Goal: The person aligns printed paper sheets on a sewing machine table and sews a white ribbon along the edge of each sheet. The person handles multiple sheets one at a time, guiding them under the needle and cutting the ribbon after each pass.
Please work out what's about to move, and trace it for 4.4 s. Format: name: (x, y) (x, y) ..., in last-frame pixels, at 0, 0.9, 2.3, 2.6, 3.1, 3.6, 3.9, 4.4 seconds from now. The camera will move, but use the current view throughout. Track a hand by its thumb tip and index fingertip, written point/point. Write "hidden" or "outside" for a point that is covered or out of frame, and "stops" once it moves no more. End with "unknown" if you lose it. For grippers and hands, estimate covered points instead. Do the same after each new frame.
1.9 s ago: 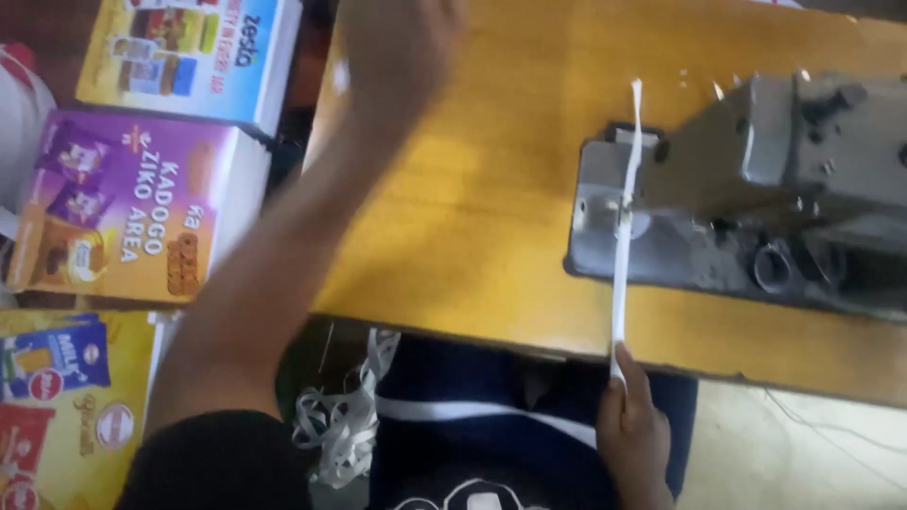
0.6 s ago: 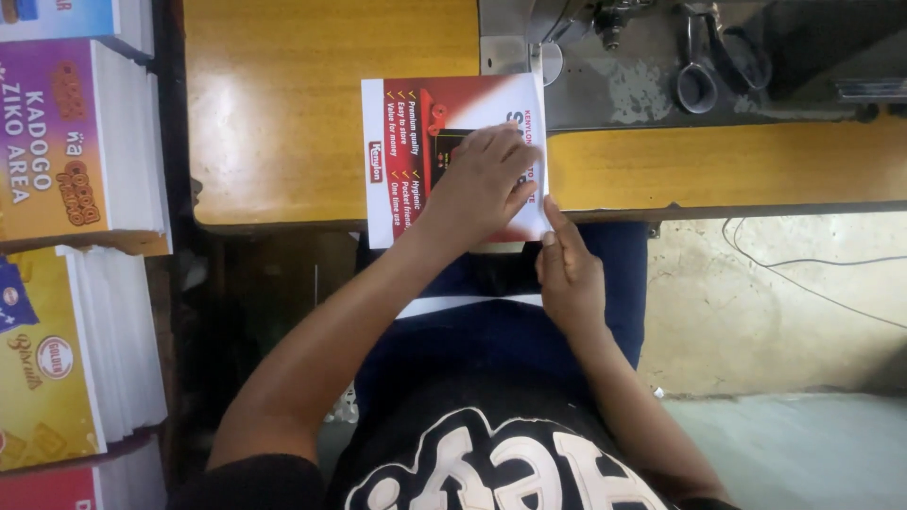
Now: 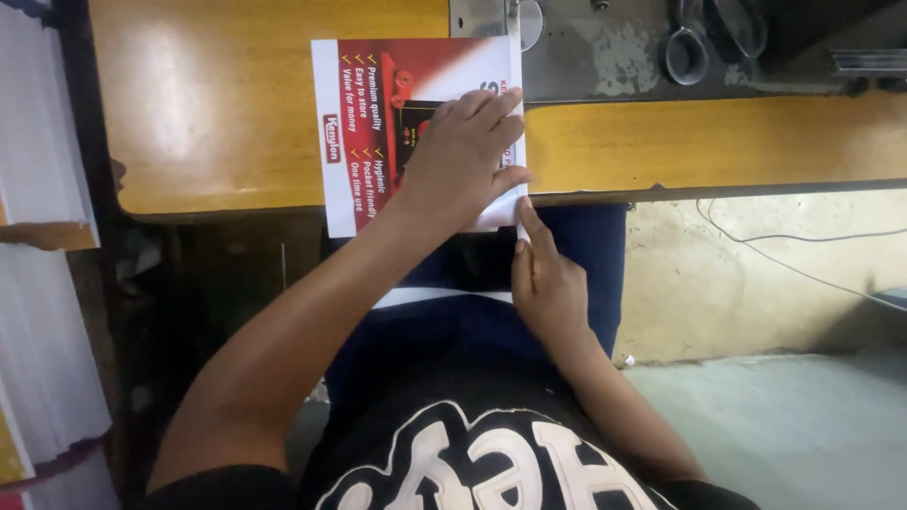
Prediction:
red Kenylon tomato paste sheet: (421, 136) (405, 38) (380, 44) (389, 52) outside stops
long white ribbon: (520, 163) (516, 120) (512, 162) (517, 161) (517, 164) (518, 141) (517, 122) (520, 147)
left hand: (528, 172)/(520, 128) (504, 143)/(511, 133) (522, 103)/(517, 87) (535, 132)/(520, 93) (525, 183)/(518, 152) (524, 159)/(519, 123) (523, 139)/(518, 105) (496, 120)/(487, 73)
right hand: (525, 247)/(526, 203) (532, 190)/(520, 147) (525, 221)/(528, 180) (525, 244)/(523, 194) (525, 247)/(523, 205) (528, 226)/(522, 178) (526, 211)/(522, 166) (520, 240)/(515, 192)

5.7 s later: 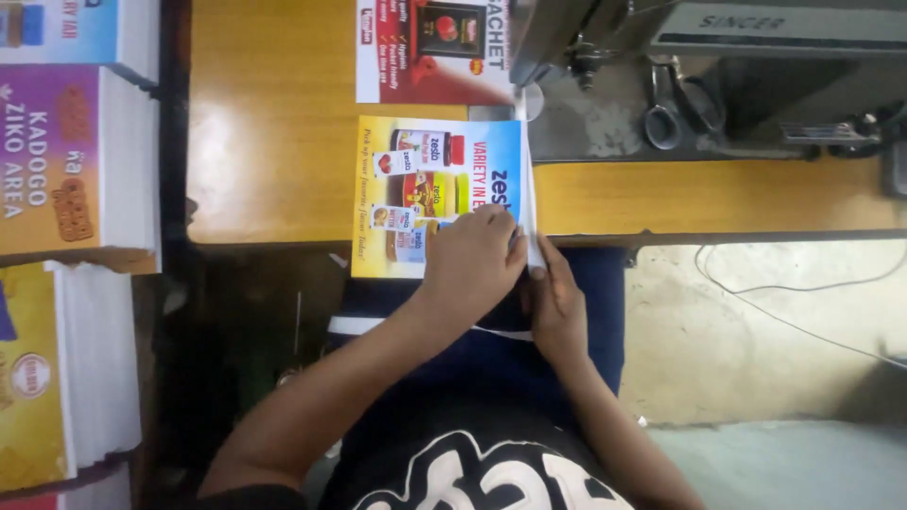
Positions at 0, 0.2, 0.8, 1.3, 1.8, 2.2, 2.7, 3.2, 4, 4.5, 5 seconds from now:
blue and yellow Zesta sheet: (439, 198) (442, 207) (447, 211) (447, 200) (445, 197) (444, 195) (443, 167) (446, 137) (439, 137) (440, 91) (436, 65)
long white ribbon: (530, 205) (530, 210) (532, 203) (531, 204) (529, 206) (527, 199) (525, 182) (525, 193) (524, 204) (525, 172) (522, 144)
left hand: (525, 233)/(502, 237) (554, 266)/(511, 241) (526, 214)/(520, 178) (526, 203)/(519, 167) (520, 197)/(537, 155) (541, 209)/(528, 170) (532, 192)/(523, 152) (531, 166)/(517, 136) (529, 222)/(527, 189) (507, 191)/(521, 182) (503, 143)/(512, 139)
right hand: (538, 269)/(537, 234) (551, 268)/(537, 238) (541, 269)/(539, 233) (540, 270)/(540, 234) (536, 276)/(533, 237) (538, 279)/(528, 243) (530, 265)/(532, 229) (528, 248)/(530, 214) (537, 279)/(527, 236) (536, 228)/(525, 192) (531, 183)/(518, 150)

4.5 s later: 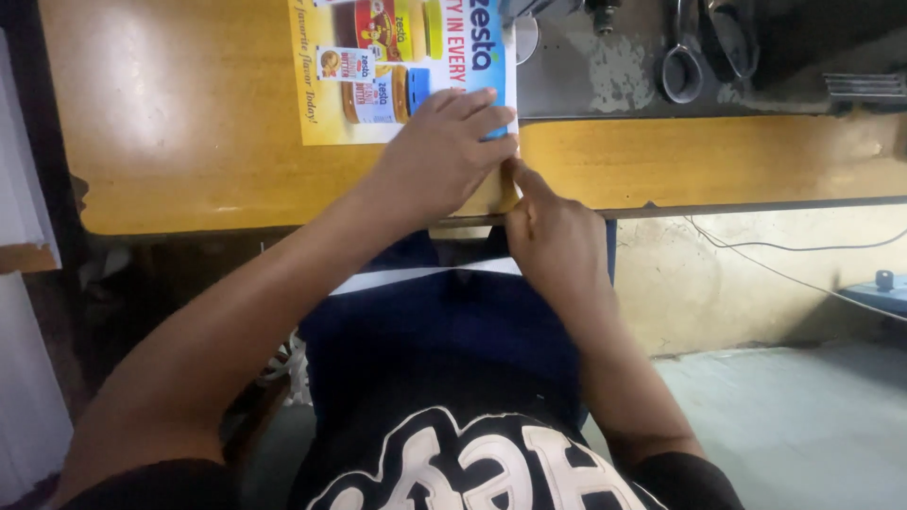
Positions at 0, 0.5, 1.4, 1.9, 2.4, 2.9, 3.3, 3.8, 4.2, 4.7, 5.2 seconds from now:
blue and yellow Zesta sheet: (404, 40) outside (377, 26) stops
purple and orange Kadogo sheet: outside outside outside outside outside outside outside outside outside outside (413, 197)
long white ribbon: (514, 135) (512, 97) (514, 147) (514, 160) (515, 162) (515, 172) (513, 161) (512, 146) (506, 148) (511, 156) (518, 175)
left hand: (493, 159)/(509, 146) (488, 96)/(499, 91) (499, 113)/(518, 101) (533, 129)/(509, 101) (528, 168)/(518, 127) (527, 192)/(517, 145) (525, 180)/(515, 136) (402, 152)/(383, 89) outside outside (520, 236)/(502, 231)
right hand: (527, 206)/(514, 159) (522, 150)/(506, 104) (527, 202)/(516, 153) (529, 246)/(520, 190) (522, 263)/(523, 211) (525, 270)/(521, 221) (524, 264)/(521, 213) (520, 265)/(513, 216) (521, 263)/(519, 215) (519, 265)/(520, 217) (532, 266)/(525, 215)

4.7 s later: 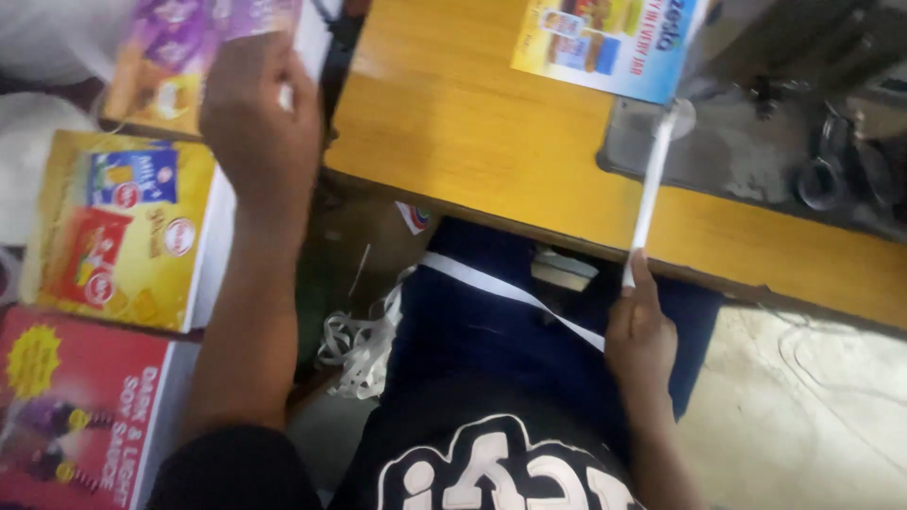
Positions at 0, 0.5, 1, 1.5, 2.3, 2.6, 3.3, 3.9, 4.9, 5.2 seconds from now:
purple and orange Kadogo sheet: (213, 50) (573, 199) (575, 182) (576, 172) (580, 170) (581, 165) (592, 124) (605, 79) (613, 52) (607, 74)
long white ribbon: (648, 198) (652, 212) (650, 224) (648, 218) (645, 217) (645, 215) (644, 212) (652, 177) (659, 167) (648, 205)
left hand: (295, 63)/(290, 63) (642, 259)/(627, 251) (640, 252)/(627, 227) (640, 220)/(633, 202) (643, 224)/(655, 188) (646, 238)/(651, 192) (651, 205)/(656, 162) (632, 193)/(647, 191) (646, 151)/(654, 147) (650, 166)/(653, 169)
right hand: (627, 293)/(639, 253) (642, 292)/(648, 248) (636, 296)/(646, 254) (633, 294)/(645, 254) (624, 303)/(634, 258) (623, 300)/(636, 257) (628, 275)/(643, 235) (646, 230)/(646, 199) (660, 190)/(656, 162) (644, 270)/(646, 234)

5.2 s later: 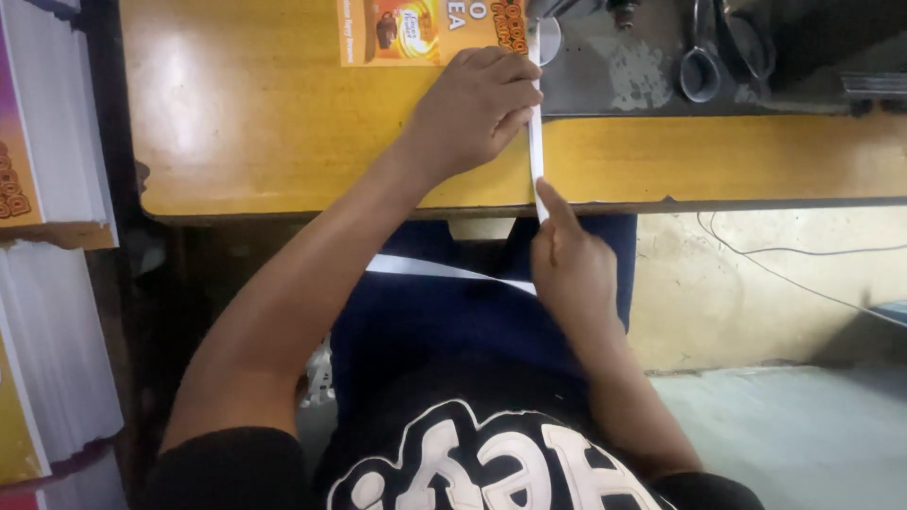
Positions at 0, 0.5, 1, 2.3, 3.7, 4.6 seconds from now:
yellow Golden biscuits sheet: hidden hidden hidden hidden outside (313, 170)
long white ribbon: (537, 153) (538, 159) (537, 172) (537, 162) (527, 147) (532, 148)
left hand: (527, 110)/(531, 112) (518, 123)/(544, 121) (556, 148)/(536, 121) (555, 187)/(535, 149) (17, 350)/outside (385, 137)/(377, 117)
right hand: (551, 224)/(544, 184) (557, 250)/(544, 199) (542, 251)/(539, 201) (546, 251)/(536, 203) (540, 231)/(543, 187) (541, 242)/(545, 194)

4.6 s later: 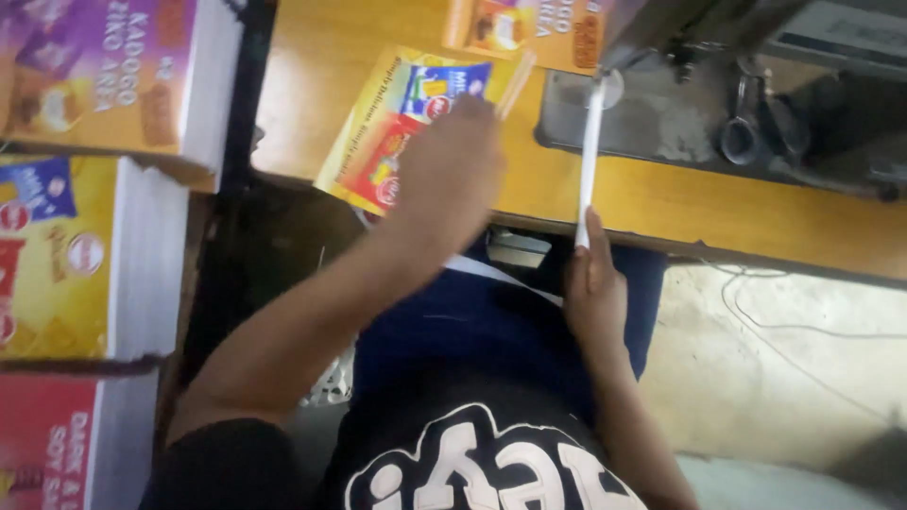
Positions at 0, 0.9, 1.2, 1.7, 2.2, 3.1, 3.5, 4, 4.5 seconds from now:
yellow Golden biscuits sheet: (418, 139) (505, 167) (506, 157) (506, 156) (507, 143) (519, 77) (522, 48) (529, 17) (533, 9)
long white ribbon: (588, 170) (591, 192) (590, 191) (587, 190) (589, 171) (590, 156) (594, 126) (597, 113) (592, 166)
left hand: (472, 132)/(470, 115) (579, 179)/(581, 161) (583, 172)/(588, 145) (582, 170)/(598, 148) (598, 190)/(596, 147) (572, 178)/(583, 175) (574, 140)/(591, 143) (575, 109)/(597, 116) (596, 152)/(604, 144)
right hand: (582, 253)/(593, 212) (587, 248)/(594, 213) (583, 248)/(593, 215) (573, 264)/(585, 223) (575, 267)/(585, 225) (581, 212)/(582, 179) (592, 175)/(589, 148) (592, 155)/(593, 131) (585, 218)/(588, 180)

